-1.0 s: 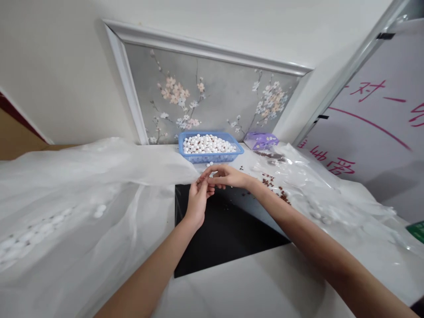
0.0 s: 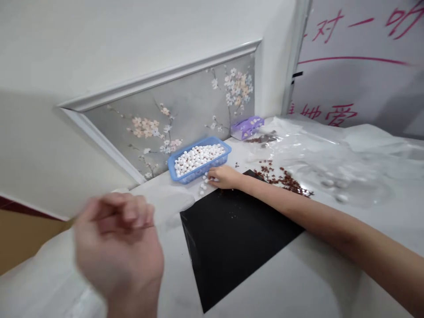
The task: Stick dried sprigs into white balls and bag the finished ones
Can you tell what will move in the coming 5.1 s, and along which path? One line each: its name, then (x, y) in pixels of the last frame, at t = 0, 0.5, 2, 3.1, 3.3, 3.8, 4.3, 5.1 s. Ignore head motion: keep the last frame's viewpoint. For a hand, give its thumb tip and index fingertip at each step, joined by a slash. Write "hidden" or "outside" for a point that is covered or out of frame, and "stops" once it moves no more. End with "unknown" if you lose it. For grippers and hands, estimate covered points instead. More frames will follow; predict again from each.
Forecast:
white ball: (207, 179) (238, 204) (241, 202) (241, 201) (240, 202) (241, 204) (241, 202) hidden
left hand: (128, 195)/(143, 204) (231, 201)/(231, 197) (243, 206)/(240, 200) (243, 206)/(239, 201) (243, 207)/(239, 202) (243, 208)/(240, 204) (243, 207)/(240, 204) (214, 196)/(210, 189)
right hand: (209, 183)/(209, 181) (239, 207)/(237, 205) (245, 199)/(248, 204) (245, 199)/(248, 202) (244, 201)/(247, 203) (243, 202)/(246, 204) (243, 201)/(248, 201) (254, 209)/(253, 210)

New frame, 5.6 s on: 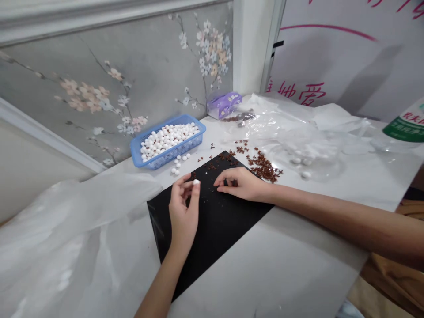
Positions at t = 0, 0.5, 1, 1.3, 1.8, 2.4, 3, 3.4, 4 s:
white ball: (196, 182) (211, 188) (212, 191) (212, 193) (213, 195) (201, 191) stops
white ball: hidden hidden hidden hidden hidden hidden hidden (196, 184) (216, 194)
small brown dried sprig: hidden hidden hidden hidden hidden hidden (221, 167) (221, 165) (216, 182)
left hand: (197, 185)/(192, 178) (211, 192)/(209, 185) (213, 195)/(212, 191) (212, 195)/(212, 192) (214, 198)/(214, 193) (201, 193)/(200, 193) (182, 176)/(184, 171) (197, 185)/(197, 180) (218, 197)/(215, 193)
right hand: (219, 190)/(216, 188) (216, 184)/(226, 176) (216, 189)/(227, 180) (214, 191)/(224, 184) (214, 195)/(223, 189) (227, 172)/(223, 172) (225, 167)/(225, 170) (225, 165)/(224, 167) (221, 182)/(218, 185)

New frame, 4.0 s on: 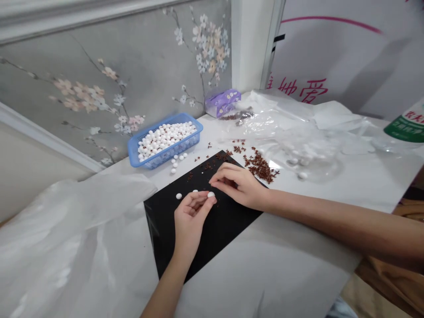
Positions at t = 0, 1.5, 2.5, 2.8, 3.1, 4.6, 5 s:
white ball: hidden hidden hidden hidden (178, 166) (210, 190) (212, 194)
small brown dried sprig: hidden hidden hidden hidden (222, 171) (213, 187) (213, 190)
left hand: (213, 198)/(209, 194) (213, 201)/(212, 198) (197, 192)/(198, 184) (171, 173)/(170, 164) (183, 169)/(182, 169) (212, 196)/(210, 186) (213, 198)/(213, 192)
right hand: (215, 184)/(212, 186) (213, 206)/(217, 203) (233, 171)/(233, 175) (230, 172)/(230, 176) (225, 172)/(225, 175) (212, 188)/(219, 189) (212, 190)/(219, 191)

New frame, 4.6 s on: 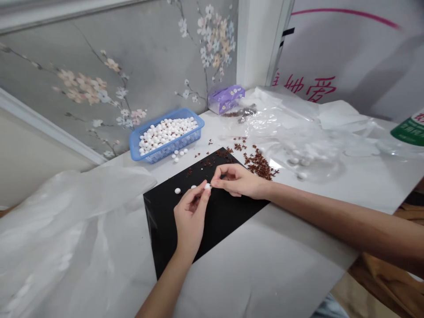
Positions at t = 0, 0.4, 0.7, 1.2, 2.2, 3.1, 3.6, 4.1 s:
white ball: hidden hidden hidden hidden (203, 173) (211, 184) (291, 167) (303, 167)
small brown dried sprig: hidden hidden hidden hidden (218, 163) (217, 173) hidden hidden
left hand: (209, 192)/(208, 183) (210, 194)/(211, 188) (213, 192)/(212, 187) (207, 197)/(210, 188) (202, 174)/(197, 168) (215, 188)/(210, 185) (293, 167)/(299, 168) (271, 150)/(272, 143)
right hand: (209, 184)/(216, 185) (209, 186)/(217, 188) (212, 187)/(220, 185) (248, 161)/(247, 162) (223, 166)/(221, 163) (216, 176)/(222, 172) unknown

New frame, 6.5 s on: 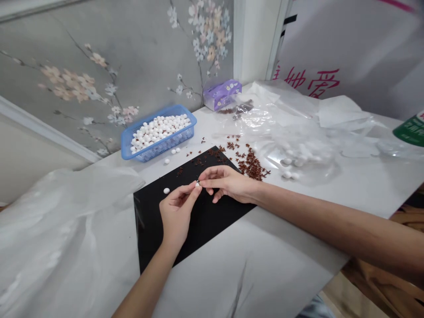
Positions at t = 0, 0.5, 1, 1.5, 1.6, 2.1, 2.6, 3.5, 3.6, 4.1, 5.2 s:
white ball: (198, 185) (199, 187) (172, 186) (171, 187) stops
white ball: hidden hidden hidden hidden (176, 160) (196, 184) (196, 185) (196, 185) (196, 184) (196, 185) (199, 187)
left hand: (199, 190)/(196, 184) (196, 185)/(195, 183) (169, 185)/(173, 181) (184, 161)/(187, 157) (184, 160)/(186, 156) (199, 186)/(196, 183) (199, 186)/(196, 183) (199, 187)/(196, 184) (199, 187)/(196, 183) (198, 187)/(196, 184) (200, 192)/(200, 184)
right hand: (200, 185)/(201, 183) (210, 174)/(207, 170) (206, 178)/(200, 168) (206, 176)/(199, 166) (207, 172)/(202, 167) (215, 164)/(209, 167) (208, 169)/(208, 169) (208, 169)/(206, 169) (210, 168)/(207, 167) (226, 181)/(224, 181) (198, 183)/(201, 187)

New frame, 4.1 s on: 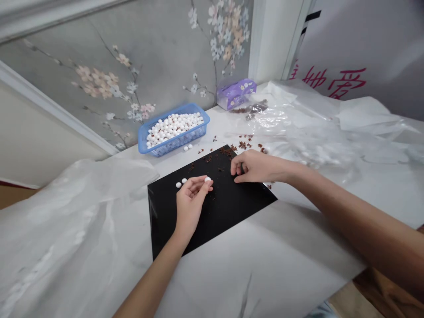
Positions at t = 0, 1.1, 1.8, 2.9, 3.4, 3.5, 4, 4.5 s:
white ball: (185, 148) (185, 148) (185, 148) (185, 148) (194, 148) (201, 149) (218, 157) (219, 158)
left hand: (211, 181)/(208, 179) (212, 186)/(211, 179) (214, 186)/(214, 182) (189, 149)/(186, 145) (198, 148)/(195, 144) (205, 151)/(203, 146) (220, 160)/(220, 158) (220, 160)/(219, 159)
right hand: (237, 178)/(236, 177) (211, 177)/(213, 181) (214, 176)/(221, 175) (224, 167)/(223, 170) (224, 161)/(221, 163) (225, 158)/(222, 159) (226, 153)/(224, 156) (224, 161)/(223, 156)

